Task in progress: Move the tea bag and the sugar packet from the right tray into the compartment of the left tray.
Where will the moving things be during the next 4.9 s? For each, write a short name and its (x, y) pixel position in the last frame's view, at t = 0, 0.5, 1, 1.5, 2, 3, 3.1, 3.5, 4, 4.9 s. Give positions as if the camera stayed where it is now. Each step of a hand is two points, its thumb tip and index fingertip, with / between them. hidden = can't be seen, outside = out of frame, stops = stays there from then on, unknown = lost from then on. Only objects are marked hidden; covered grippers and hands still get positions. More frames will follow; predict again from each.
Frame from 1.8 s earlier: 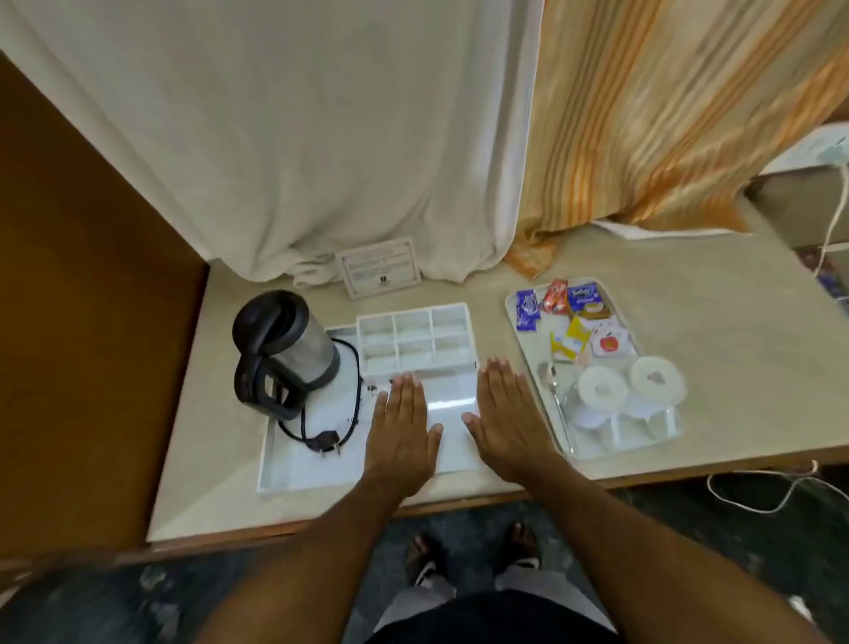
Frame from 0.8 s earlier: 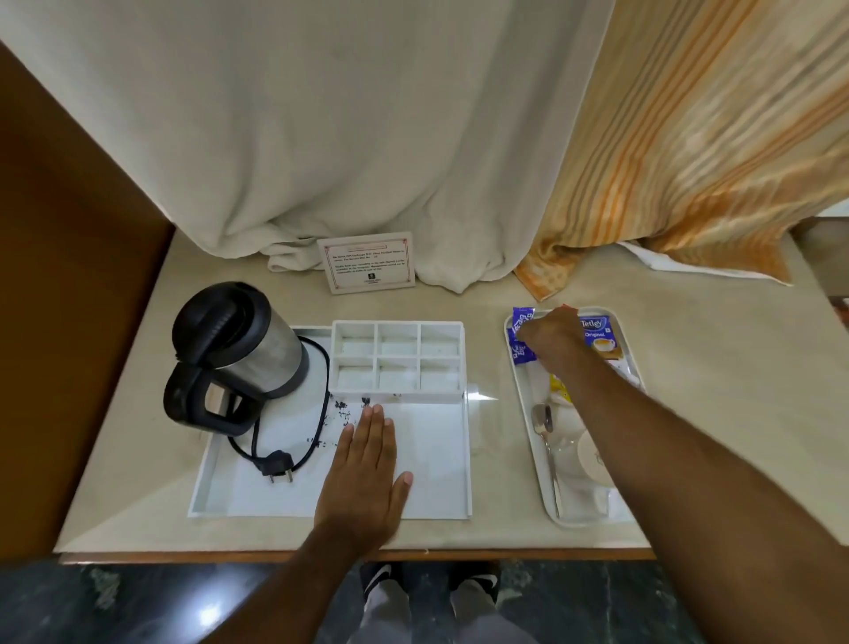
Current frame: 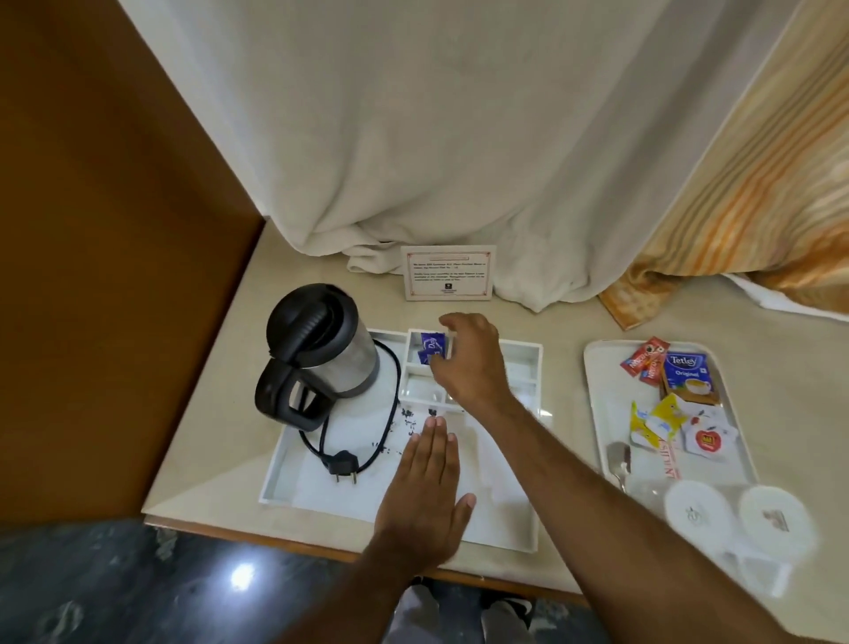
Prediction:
red coffee sachets: (646, 359) (650, 344) (512, 328) (471, 351) stops
blue Tetley tea bags: (690, 376) (690, 376) (690, 376) (690, 376) (668, 368) (517, 337) (517, 343) (512, 347) (525, 346) (512, 346)
right hand: (433, 359)/(440, 321) (644, 355)/(662, 356) (509, 334)/(515, 319) (541, 333)/(552, 312) (673, 381)/(696, 368) (511, 344)/(525, 335) (509, 348)/(526, 343) (515, 358)/(521, 350) (522, 351)/(533, 348) (520, 371)/(523, 340)

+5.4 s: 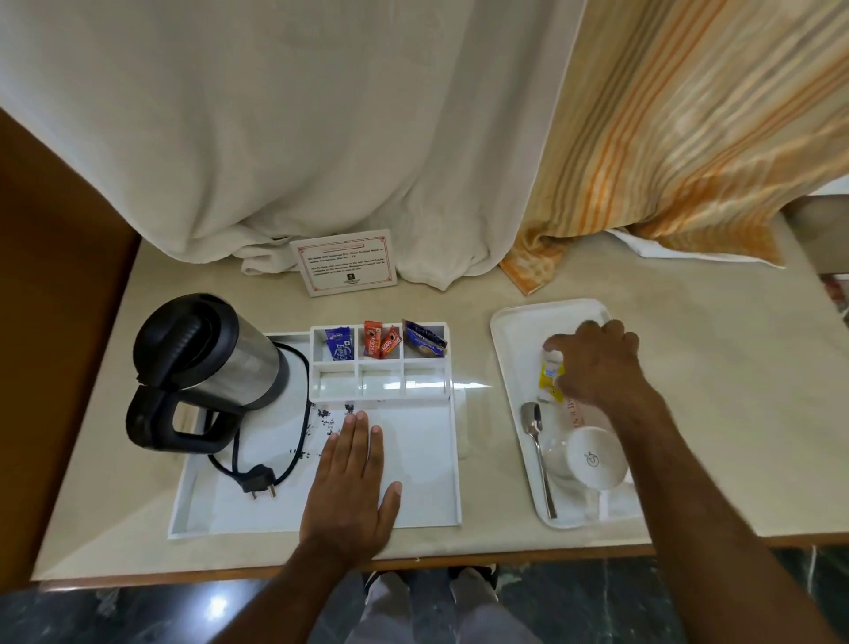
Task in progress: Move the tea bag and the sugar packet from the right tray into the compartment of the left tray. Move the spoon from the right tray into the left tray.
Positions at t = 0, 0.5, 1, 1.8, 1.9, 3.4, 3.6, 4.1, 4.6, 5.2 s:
yellow and white sachets: (550, 377) (549, 375) (427, 342) (333, 378) stops
white and red sugar packets: (601, 383) (601, 383) (601, 383) (601, 383) (601, 383) (363, 375) (372, 379) (379, 379) stops
metal spoon: (540, 455) (540, 455) (540, 455) (540, 455) (540, 455) (540, 455) (540, 455) (540, 455) (537, 458) (432, 462)
right hand: (562, 376)/(550, 345) (550, 388)/(545, 373) (434, 347)/(418, 337) (349, 352)/(347, 319) (407, 333)/(408, 307) (367, 369)/(375, 360) (373, 374)/(388, 362) (384, 370)/(395, 344) (536, 412)/(525, 409) (433, 414)/(433, 410)

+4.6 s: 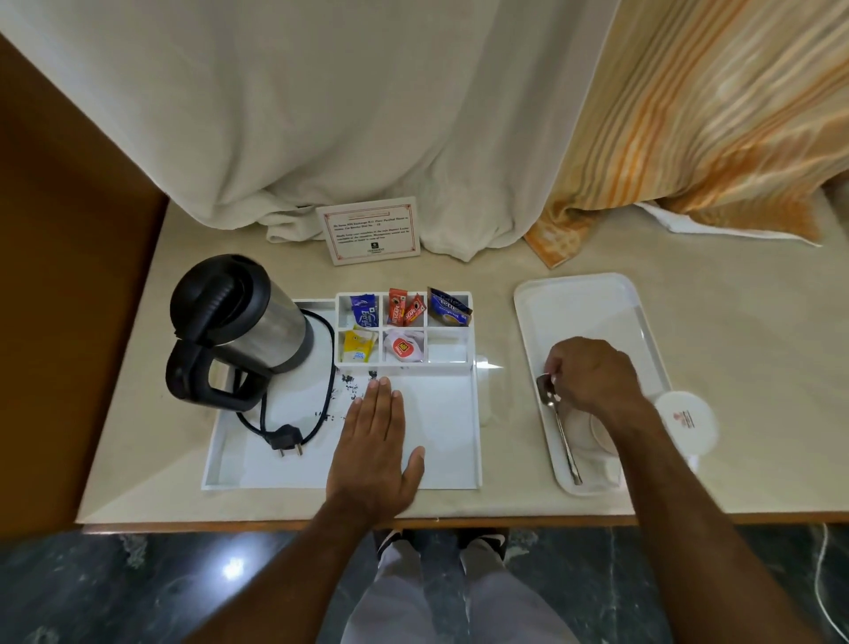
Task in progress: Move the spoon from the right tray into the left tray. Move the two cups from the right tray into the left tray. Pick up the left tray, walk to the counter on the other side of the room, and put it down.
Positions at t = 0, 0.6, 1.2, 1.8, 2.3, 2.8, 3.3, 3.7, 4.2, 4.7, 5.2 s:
small blue sachet: (365, 311) (365, 311) (365, 311) (365, 311) (365, 311) (365, 311) (365, 311) (363, 312) (252, 352) outside outside
red coffee sachets: (405, 308) (405, 308) (405, 308) (405, 308) (405, 308) (405, 308) (405, 308) (403, 308) (299, 323) outside outside
blue Tetley tea bags: (448, 308) (448, 308) (448, 308) (448, 308) (448, 308) (448, 308) (448, 308) (448, 307) (346, 296) outside outside
yellow and white sachets: (358, 344) (358, 344) (358, 344) (358, 344) (358, 344) (358, 344) (358, 344) (358, 346) (269, 394) outside outside
white and red sugar packets: (403, 347) (403, 347) (403, 347) (403, 347) (403, 347) (403, 347) (403, 347) (404, 346) (322, 366) outside outside
metal spoon: (560, 426) (454, 427) (465, 425) (465, 425) (465, 425) (465, 425) (465, 425) (468, 425) (435, 409) (147, 619) outside
white cup with green mark: (602, 436) (602, 436) (602, 436) (622, 430) (450, 417) (370, 416) (370, 416) (374, 416) (330, 463) outside outside
white cup with red logo: (685, 425) (685, 425) (685, 425) (668, 423) (507, 419) (419, 416) (432, 415) (437, 414) (397, 419) outside outside
white tray with compartments: (346, 393) (346, 393) (346, 393) (346, 393) (346, 393) (346, 393) (349, 393) (345, 400) (290, 464) outside outside
left hand: (419, 448)/(394, 392) (420, 447)/(394, 391) (415, 449)/(389, 393) (656, 454)/(612, 377) (479, 446)/(446, 372) (399, 443)/(359, 367) (221, 425)/(216, 427) (229, 415)/(219, 422) (156, 556)/(151, 563) outside outside
right hand: (558, 383)/(548, 379) (456, 382)/(456, 378) (514, 423)/(513, 413) (657, 446)/(659, 378) (503, 453)/(503, 375) (409, 451)/(408, 370) (478, 387)/(481, 395) (468, 368)/(482, 387) (408, 346)/(432, 365) (69, 553)/(134, 557) outside

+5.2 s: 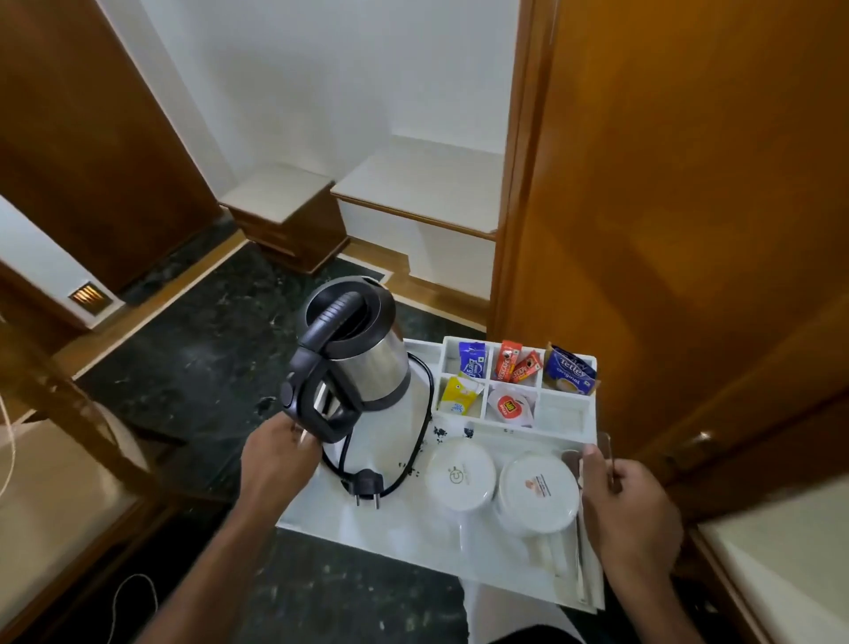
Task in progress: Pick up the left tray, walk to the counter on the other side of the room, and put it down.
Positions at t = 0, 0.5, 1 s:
small blue sachet: (472, 359) (408, 183) (421, 133)
red coffee sachets: (516, 364) (435, 180) (440, 132)
blue Tetley tea bags: (570, 370) (466, 183) (462, 135)
yellow and white sachets: (460, 394) (401, 205) (412, 149)
white and red sugar packets: (511, 406) (430, 207) (432, 150)
metal spoon: (578, 524) (466, 270) (448, 195)
white cup with green mark: (460, 478) (400, 260) (407, 187)
white cup with red logo: (537, 494) (445, 260) (437, 188)
white tray with compartments: (438, 462) (387, 253) (399, 180)
left hand: (308, 430)/(301, 450) (306, 234)/(298, 243) (344, 160)/(341, 167)
right hand: (593, 447)/(595, 475) (479, 242)/(478, 255) (464, 182)/(463, 192)

